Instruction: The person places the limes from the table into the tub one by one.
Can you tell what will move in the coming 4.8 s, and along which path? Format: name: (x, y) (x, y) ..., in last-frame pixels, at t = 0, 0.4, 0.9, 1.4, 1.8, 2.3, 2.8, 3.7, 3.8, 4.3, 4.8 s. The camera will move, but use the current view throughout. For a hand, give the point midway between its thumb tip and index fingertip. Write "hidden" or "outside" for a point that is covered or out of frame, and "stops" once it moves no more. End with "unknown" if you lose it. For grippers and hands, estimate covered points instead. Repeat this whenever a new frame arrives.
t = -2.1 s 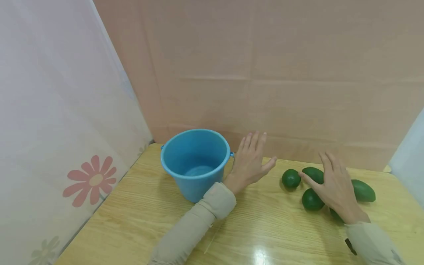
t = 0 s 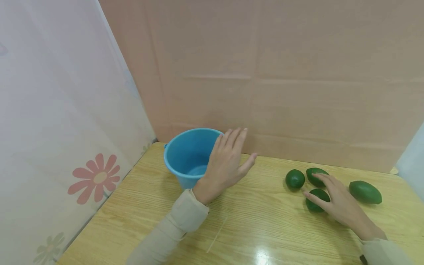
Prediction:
left hand: (255, 142) (247, 143) (238, 142) (230, 143) (219, 144) (211, 145) (202, 148) (184, 148) (183, 148) (181, 151) (180, 152)
right hand: (317, 184) (316, 189) (315, 193) (315, 195) (315, 198) (315, 199) (315, 201) (316, 204) stops

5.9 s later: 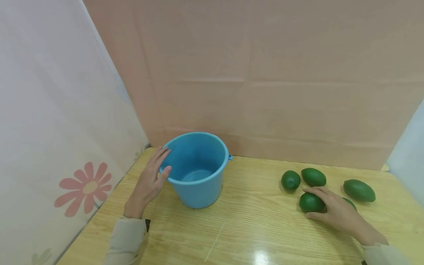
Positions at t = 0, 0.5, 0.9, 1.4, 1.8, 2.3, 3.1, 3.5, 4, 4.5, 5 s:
green lime: (311, 202) (311, 202) (311, 202) (311, 198) (306, 192) (296, 189) (281, 181) (277, 177) (272, 176) (265, 169) (255, 162)
right hand: (310, 204) (310, 204) (310, 204) (310, 201) (306, 196) (296, 193) (281, 184) (277, 180) (272, 179) (265, 173) (255, 166)

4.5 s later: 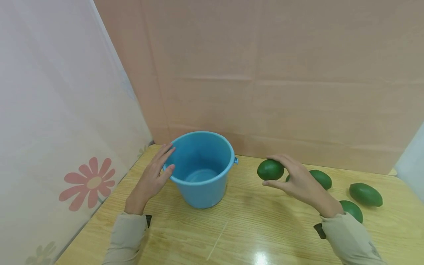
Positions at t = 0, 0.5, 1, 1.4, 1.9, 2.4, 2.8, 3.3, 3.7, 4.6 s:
green lime: (270, 170) (261, 162) (252, 157) (243, 155) (235, 154) (230, 152) (224, 152) (218, 153) (215, 155) (212, 160)
right hand: (270, 174) (260, 166) (250, 160) (242, 158) (234, 157) (229, 154) (223, 155) (217, 156) (213, 157) (210, 162)

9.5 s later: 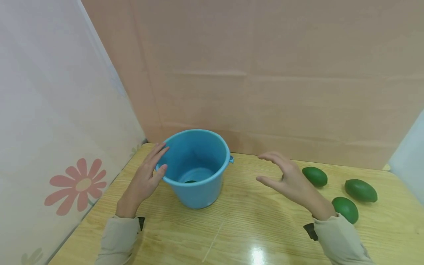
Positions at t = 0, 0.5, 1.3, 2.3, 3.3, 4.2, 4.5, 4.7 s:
right hand: (262, 170) (274, 174) (290, 180) (311, 192) (331, 200) (341, 205) stops

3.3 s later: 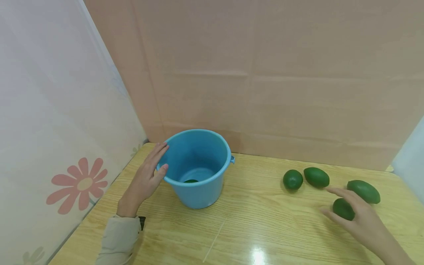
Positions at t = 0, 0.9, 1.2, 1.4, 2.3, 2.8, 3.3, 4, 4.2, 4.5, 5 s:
green lime: (345, 210) (345, 210) (347, 211) (346, 213) (348, 216) (347, 216) (346, 213) (342, 212) (339, 211) (331, 206) (327, 201)
right hand: (332, 201) (343, 206) (344, 207) (342, 208) (344, 212) (344, 213) (342, 213) (338, 212) (333, 209) (328, 205) (323, 200)

